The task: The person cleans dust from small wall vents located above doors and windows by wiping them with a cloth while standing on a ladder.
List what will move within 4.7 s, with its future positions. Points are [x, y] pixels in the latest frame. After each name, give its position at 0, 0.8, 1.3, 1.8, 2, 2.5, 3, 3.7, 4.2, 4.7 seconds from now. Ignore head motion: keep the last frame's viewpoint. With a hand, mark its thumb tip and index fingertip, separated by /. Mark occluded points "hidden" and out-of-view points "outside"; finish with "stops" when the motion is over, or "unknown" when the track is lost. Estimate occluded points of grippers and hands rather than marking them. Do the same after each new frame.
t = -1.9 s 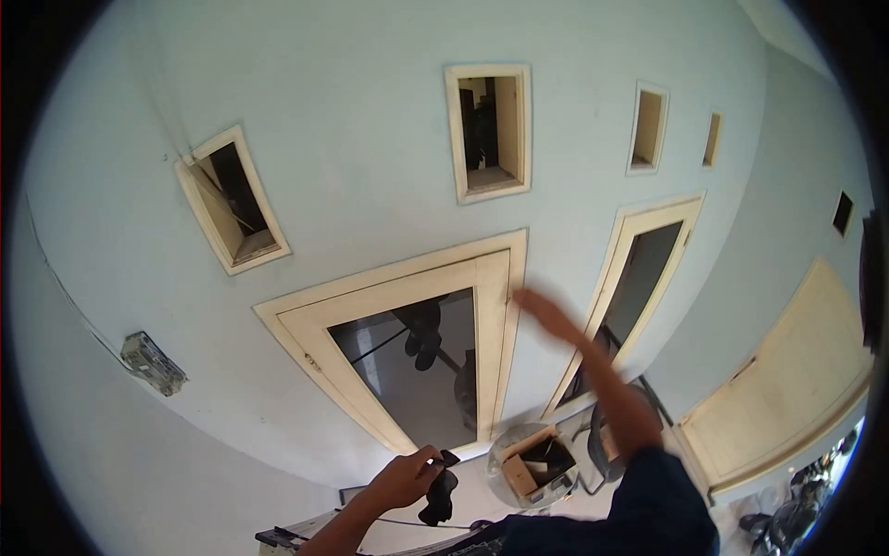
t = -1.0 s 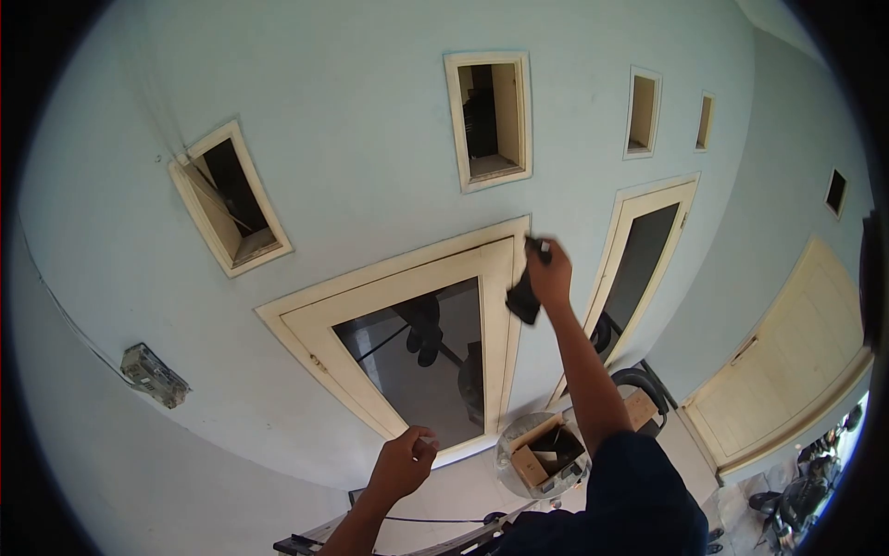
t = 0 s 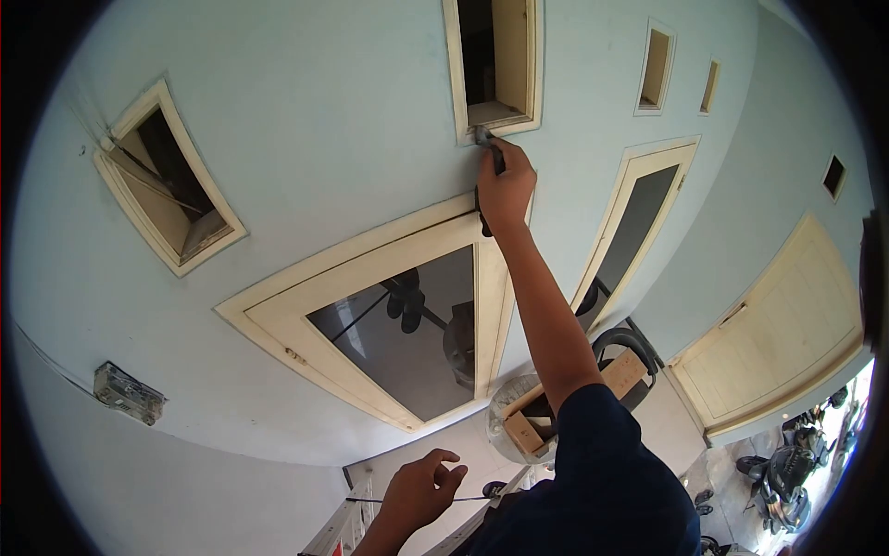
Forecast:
black cloth: [482, 203] [492, 194] [481, 204] [470, 208] [479, 197] [462, 209] [456, 209] [478, 209] [471, 213] [465, 210]
left hand: [464, 471]/[453, 462] [465, 475]/[453, 465] [463, 473]/[450, 464] [462, 473]/[448, 464] [463, 476]/[447, 467] [468, 482]/[452, 471] [467, 482]/[451, 471] [463, 482]/[447, 469] [468, 486]/[450, 474] [471, 492]/[453, 478]
right hand: [491, 150]/[493, 141] [505, 143]/[507, 135] [491, 150]/[492, 141] [477, 150]/[480, 142] [493, 141]/[498, 135] [471, 151]/[474, 142] [467, 145]/[471, 135] [490, 148]/[492, 139] [480, 145]/[483, 137] [479, 145]/[481, 137]

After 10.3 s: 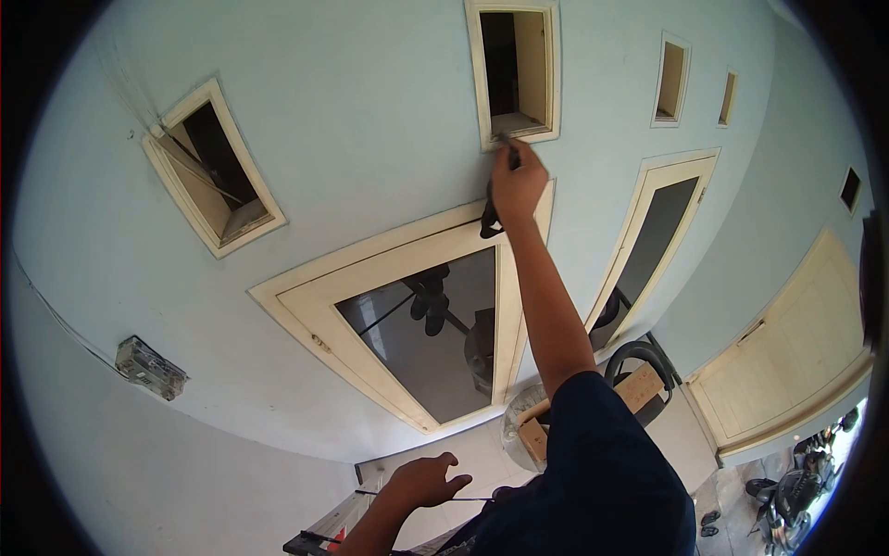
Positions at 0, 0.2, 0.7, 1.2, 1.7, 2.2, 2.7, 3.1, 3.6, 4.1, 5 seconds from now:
right hand: [502, 147]/[505, 142] [510, 148]/[513, 143] [505, 146]/[509, 142] [501, 149]/[504, 145] [498, 151]/[501, 148] [498, 151]/[502, 145] [507, 150]/[511, 142] [498, 155]/[498, 147] [499, 155]/[499, 148] [505, 149]/[507, 144] [489, 160]/[491, 153]

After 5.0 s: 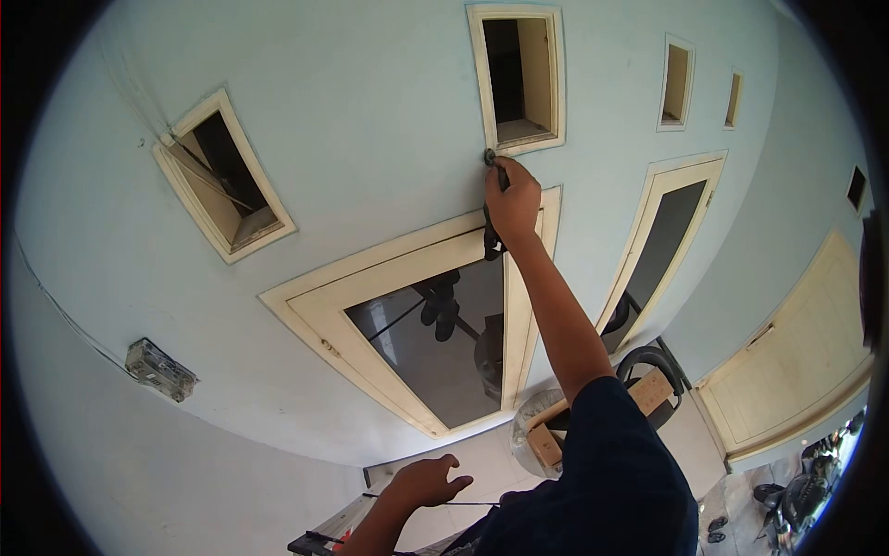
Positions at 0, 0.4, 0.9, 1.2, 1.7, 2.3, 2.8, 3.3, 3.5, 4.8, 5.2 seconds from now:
black cloth: [492, 229] [490, 224] [489, 225] [481, 227] [497, 201] [506, 225] [504, 219] [505, 225] [505, 214] [507, 203] [503, 202]
right hand: [495, 168]/[497, 161] [504, 168]/[504, 162] [496, 166]/[499, 157] [487, 166]/[490, 157] [497, 140]/[498, 129] [497, 171]/[493, 161] [495, 164]/[492, 152] [497, 168]/[494, 158] [500, 156]/[497, 145] [500, 148]/[497, 135] [499, 143]/[496, 131]

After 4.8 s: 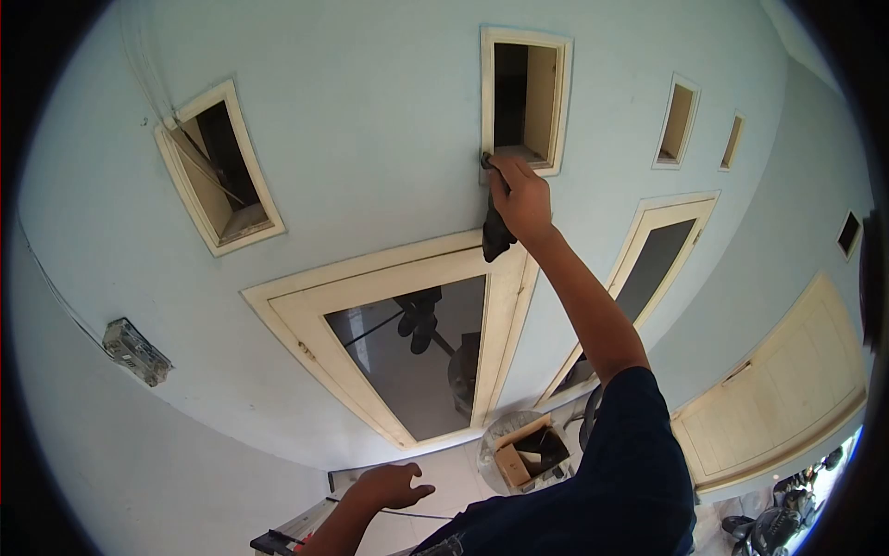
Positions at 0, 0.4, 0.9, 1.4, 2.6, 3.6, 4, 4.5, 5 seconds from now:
black cloth: [496, 228] [492, 227] [488, 222] [488, 202] [493, 235] [491, 234] [491, 235] [485, 242] [489, 247]
right hand: [495, 173]/[494, 160] [495, 168]/[494, 156] [490, 158]/[490, 144] [492, 139]/[490, 128] [498, 180]/[496, 170] [498, 177]/[497, 165] [492, 175]/[490, 163] [491, 186]/[488, 175] [487, 188]/[493, 180]

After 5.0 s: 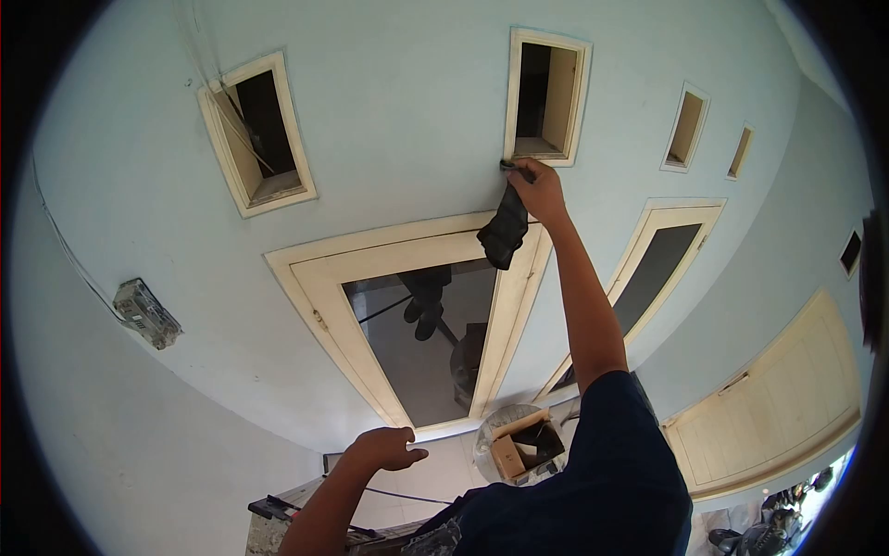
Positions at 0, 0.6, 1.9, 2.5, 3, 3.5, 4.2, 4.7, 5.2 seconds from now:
left hand: [427, 455]/[408, 441] [444, 469]/[424, 452] [446, 474]/[426, 454] [442, 472]/[422, 452] [445, 475]/[425, 453] [442, 471]/[422, 453] [437, 465]/[415, 445] stops
right hand: [508, 172]/[513, 166] [512, 169]/[523, 172] [510, 168]/[515, 170] [535, 188]/[536, 195] [530, 168]/[535, 161] [511, 168]/[515, 164] [515, 167]/[521, 165] [534, 166]/[539, 164] [515, 171]/[520, 167]

